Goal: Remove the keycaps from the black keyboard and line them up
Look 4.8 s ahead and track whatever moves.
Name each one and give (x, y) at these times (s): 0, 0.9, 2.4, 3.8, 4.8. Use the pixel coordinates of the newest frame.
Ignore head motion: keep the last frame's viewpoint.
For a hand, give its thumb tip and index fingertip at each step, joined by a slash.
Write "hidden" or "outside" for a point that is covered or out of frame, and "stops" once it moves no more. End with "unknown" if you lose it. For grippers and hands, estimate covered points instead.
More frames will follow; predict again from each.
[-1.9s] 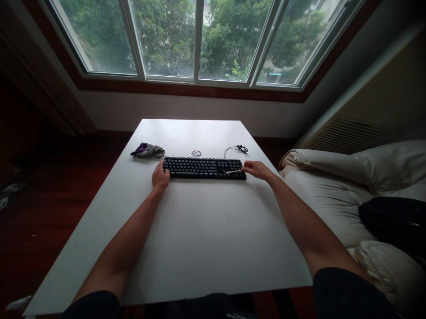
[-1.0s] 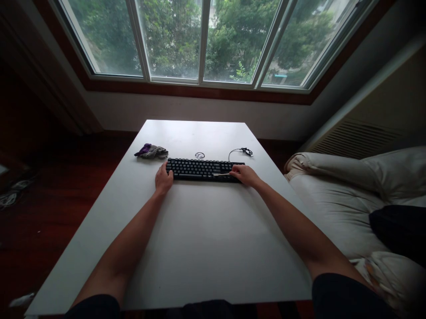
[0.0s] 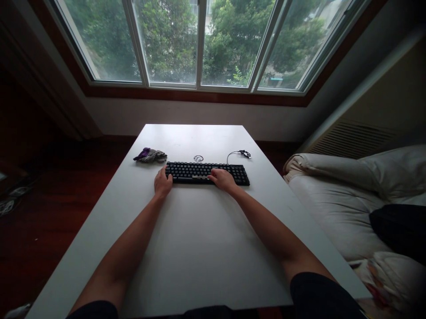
small toothbrush-style cleaning brush: (202, 177) (195, 176) (215, 178) (171, 178) (178, 184)
left hand: (170, 174)/(167, 166) (166, 172)/(167, 165) (160, 169)/(164, 166) (157, 165)/(165, 168) (161, 168)/(169, 172)
right hand: (208, 176)/(212, 178) (202, 175)/(205, 175) (223, 177)/(226, 179) (174, 177)/(177, 175) (185, 186)/(187, 185)

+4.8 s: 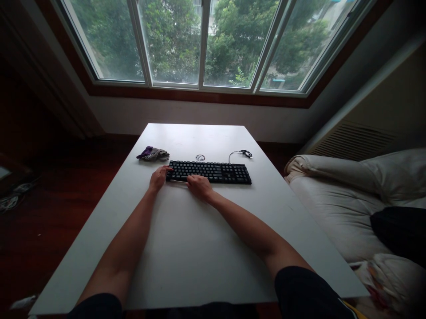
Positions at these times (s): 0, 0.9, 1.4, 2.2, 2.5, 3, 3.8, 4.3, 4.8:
small toothbrush-style cleaning brush: (181, 182) (177, 182) (197, 182) (190, 182) (209, 183) (206, 183) (232, 183) (241, 184) (253, 179)
left hand: (165, 166)/(172, 170) (165, 166)/(172, 173) (167, 167)/(172, 172) (170, 169)/(173, 172) (174, 172)/(174, 171) (185, 181)/(188, 171) stops
right hand: (187, 183)/(189, 183) (183, 184)/(185, 184) (205, 185)/(207, 185) (197, 184)/(198, 184) (217, 184)/(219, 186) (214, 185)/(216, 186) (240, 184)/(243, 187) (248, 184)/(251, 186) (260, 181)/(263, 185)

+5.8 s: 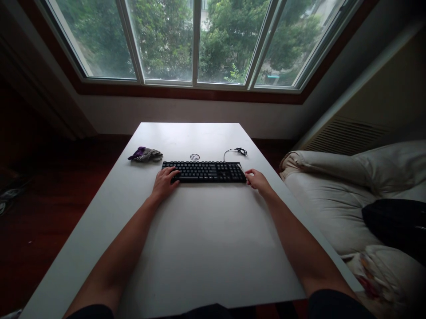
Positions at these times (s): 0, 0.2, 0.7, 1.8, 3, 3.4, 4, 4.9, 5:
small toothbrush-style cleaning brush: (244, 174) (245, 175) (256, 174) (235, 154) (222, 150) stops
purple cloth: (138, 152) (138, 152) (138, 152) (138, 152) hidden (151, 150) (190, 181) (192, 182) (192, 186)
right hand: (242, 174)/(245, 175) (245, 178)/(246, 179) (260, 180)/(261, 180) (243, 158)/(240, 156) (222, 168)/(219, 170) (211, 172)/(208, 173) (195, 176)/(198, 176) (196, 177)/(196, 166) (196, 180)/(194, 167)

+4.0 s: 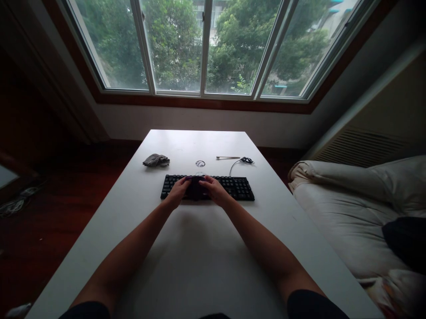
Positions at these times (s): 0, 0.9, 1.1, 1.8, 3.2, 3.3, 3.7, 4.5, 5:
purple cloth: (195, 187) (197, 188) (197, 192) (191, 183) (199, 183) (197, 183) (181, 183) (182, 172) (165, 179)
left hand: (192, 179)/(194, 180) (192, 182)/(192, 175) (195, 185)/(195, 180) (188, 176)/(191, 176) (190, 187)/(189, 186) (185, 185)/(185, 183) (175, 197)/(176, 176) (177, 190)/(173, 170) (172, 187)/(166, 165)
right hand: (201, 182)/(203, 182) (202, 183)/(202, 173) (202, 186)/(199, 173) (201, 183)/(197, 182) (202, 176)/(201, 175) (201, 175)/(202, 173) (186, 181)/(184, 177) (183, 170)/(183, 169) (168, 178)/(166, 177)

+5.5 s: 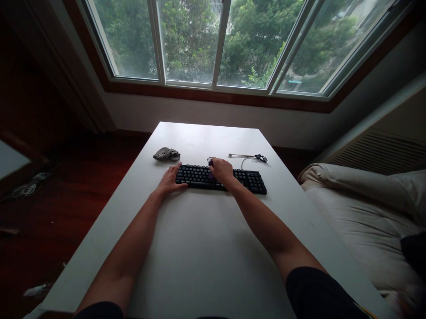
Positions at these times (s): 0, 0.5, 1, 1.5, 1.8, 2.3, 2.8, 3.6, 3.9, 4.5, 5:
purple cloth: (212, 170) (182, 170) (206, 172) (264, 166) (238, 169) (197, 174) (255, 174) (216, 173) (220, 174) (227, 174) (260, 179)
right hand: (211, 167)/(210, 165) (185, 165)/(185, 165) (210, 169)/(209, 169) (265, 167)/(263, 163) (239, 170)/(239, 168) (199, 175)/(197, 174) (258, 171)/(257, 170) (216, 172)/(217, 172) (183, 172)/(180, 170) (231, 176)/(229, 174) (263, 182)/(261, 180)

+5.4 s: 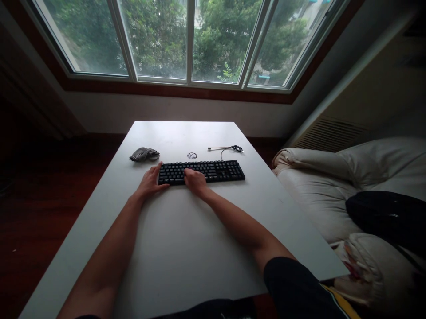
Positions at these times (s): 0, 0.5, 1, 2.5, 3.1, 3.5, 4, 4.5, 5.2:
purple cloth: (186, 175) (173, 176) (222, 175) (221, 170) (231, 166) (243, 165) (244, 170) (224, 188) (211, 183)
right hand: (186, 176)/(186, 175) (176, 178)/(173, 177) (227, 172)/(227, 171) (223, 170)/(221, 170) (232, 168)/(229, 167) (242, 165)/(240, 163) (242, 168)/(241, 168) (220, 178)/(218, 178) (210, 177)/(209, 175)

